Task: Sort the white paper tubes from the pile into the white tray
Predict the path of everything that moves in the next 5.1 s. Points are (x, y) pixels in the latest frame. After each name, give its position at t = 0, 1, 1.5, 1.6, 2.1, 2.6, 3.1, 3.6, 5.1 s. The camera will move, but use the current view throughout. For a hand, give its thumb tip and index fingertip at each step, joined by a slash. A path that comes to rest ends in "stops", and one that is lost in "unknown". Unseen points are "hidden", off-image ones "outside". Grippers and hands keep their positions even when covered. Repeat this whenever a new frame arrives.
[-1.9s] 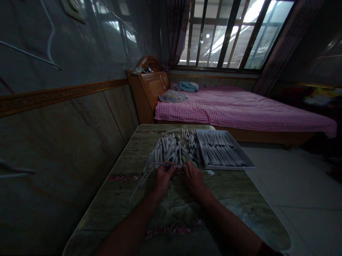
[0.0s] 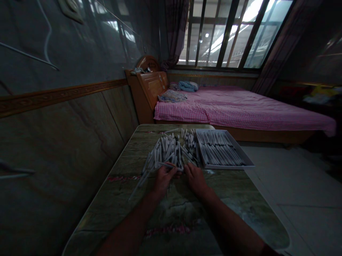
white pen-like tube: (170, 166) (167, 162) (177, 162) (178, 162) (181, 163) (182, 163) (181, 165) (183, 165) (229, 146)
left hand: (179, 167)/(175, 167) (172, 164)/(172, 162) (170, 167)/(175, 163) (171, 167)/(175, 163) (173, 168)/(177, 165) (173, 168)/(177, 165) (173, 168)/(177, 166) (174, 169)/(177, 167) (170, 165)/(169, 160)
right hand: (183, 168)/(182, 173) (184, 171)/(182, 168) (190, 165)/(188, 161) (190, 164)/(188, 162) (192, 159)/(193, 157) (193, 160)/(194, 158) (190, 163)/(190, 160) (189, 161)/(191, 159) (231, 147)/(230, 148)

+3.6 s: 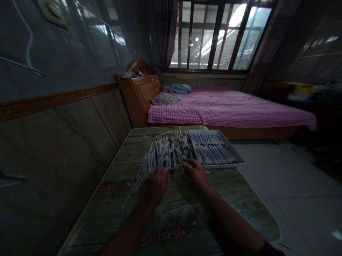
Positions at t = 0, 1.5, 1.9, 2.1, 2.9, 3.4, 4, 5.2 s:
white pen-like tube: (176, 167) (222, 145) hidden hidden hidden hidden hidden hidden
white pen-like tube: hidden hidden hidden hidden (164, 167) (165, 167) (155, 165) (152, 165)
left hand: (168, 172)/(171, 169) (163, 168)/(163, 163) (165, 168)/(164, 164) (165, 169)/(166, 165) (165, 170)/(168, 167) (166, 167)/(167, 165) (160, 164)/(158, 164) (155, 162)/(154, 164)
right hand: (182, 163)/(184, 160) (223, 145)/(223, 147) (215, 140)/(214, 140) (191, 153)/(190, 154) (184, 162)/(186, 161) (176, 175)/(173, 173) (187, 169)/(186, 169) (187, 179)/(187, 178)

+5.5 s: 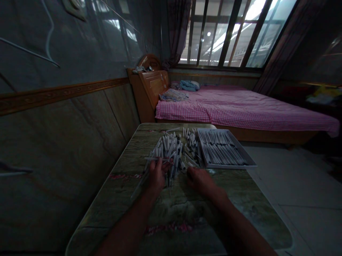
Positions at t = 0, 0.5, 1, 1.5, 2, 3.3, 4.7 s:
white pen-like tube: (158, 159) (158, 159) (160, 158) (174, 164) (165, 160) (170, 162) (171, 163)
left hand: (162, 156)/(160, 159) (161, 155)/(160, 159) (166, 157)/(164, 159) (177, 163)/(175, 163) (170, 158)/(168, 158) (175, 162)/(173, 161) (177, 164)/(174, 163)
right hand: (190, 179)/(188, 177) (191, 178)/(189, 178) (192, 173)/(189, 172) (185, 166)/(188, 170) (181, 170)/(181, 169) (185, 166)/(184, 164) (186, 166)/(185, 169)

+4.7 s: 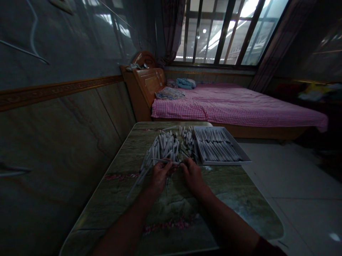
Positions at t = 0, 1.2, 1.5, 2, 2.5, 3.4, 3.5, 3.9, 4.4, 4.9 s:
white pen-like tube: (167, 161) (168, 162) (168, 162) (168, 163) (169, 163) (167, 161) (168, 162) (160, 158) (165, 159) (177, 161)
left hand: (173, 162)/(170, 161) (176, 164)/(173, 163) (175, 163)/(172, 163) (176, 163)/(172, 163) (176, 163)/(173, 164) (174, 162)/(171, 163) (175, 163)/(172, 163) (167, 158)/(167, 161) (167, 162)/(170, 157) (170, 164)/(174, 161)
right hand: (182, 164)/(182, 167) (181, 165)/(181, 172) (182, 164)/(183, 171) (183, 165)/(182, 173) (181, 164)/(181, 174) (180, 164)/(182, 174) (180, 164)/(182, 174) (186, 161)/(186, 163) (190, 162)/(189, 160) (190, 160)/(186, 158)

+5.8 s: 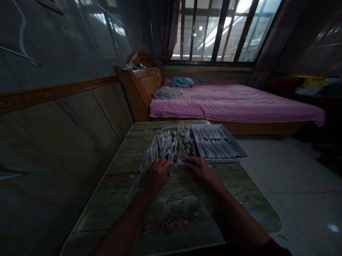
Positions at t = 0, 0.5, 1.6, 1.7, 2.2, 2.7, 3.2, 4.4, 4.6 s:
white pen-like tube: (178, 164) (172, 162) (205, 138) hidden hidden hidden hidden hidden hidden
left hand: (170, 166)/(172, 164) (166, 158)/(169, 159) (158, 156)/(159, 154) (158, 156)/(159, 154) (158, 156)/(156, 155) (164, 159)/(166, 158) (171, 160)/(172, 162) (157, 155)/(159, 158) (159, 156)/(160, 158)
right hand: (186, 165)/(182, 164) (176, 170)/(175, 172) (206, 135)/(206, 137) (200, 137)/(199, 138) (169, 169)/(165, 168) (179, 167)/(172, 165) (175, 171)/(168, 169) (171, 173)/(168, 171) (171, 172)/(169, 172)

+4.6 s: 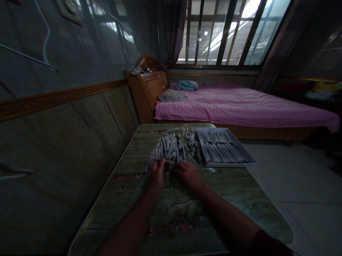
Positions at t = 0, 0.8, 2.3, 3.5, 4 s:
left hand: (165, 158)/(165, 160) (163, 156)/(163, 160) (165, 157)/(163, 159) (171, 159)/(168, 160) (172, 160)/(169, 160)
right hand: (176, 175)/(174, 174) (197, 154)/(196, 155) (182, 171)/(180, 169) (184, 163)/(182, 162) (184, 164)/(181, 163)

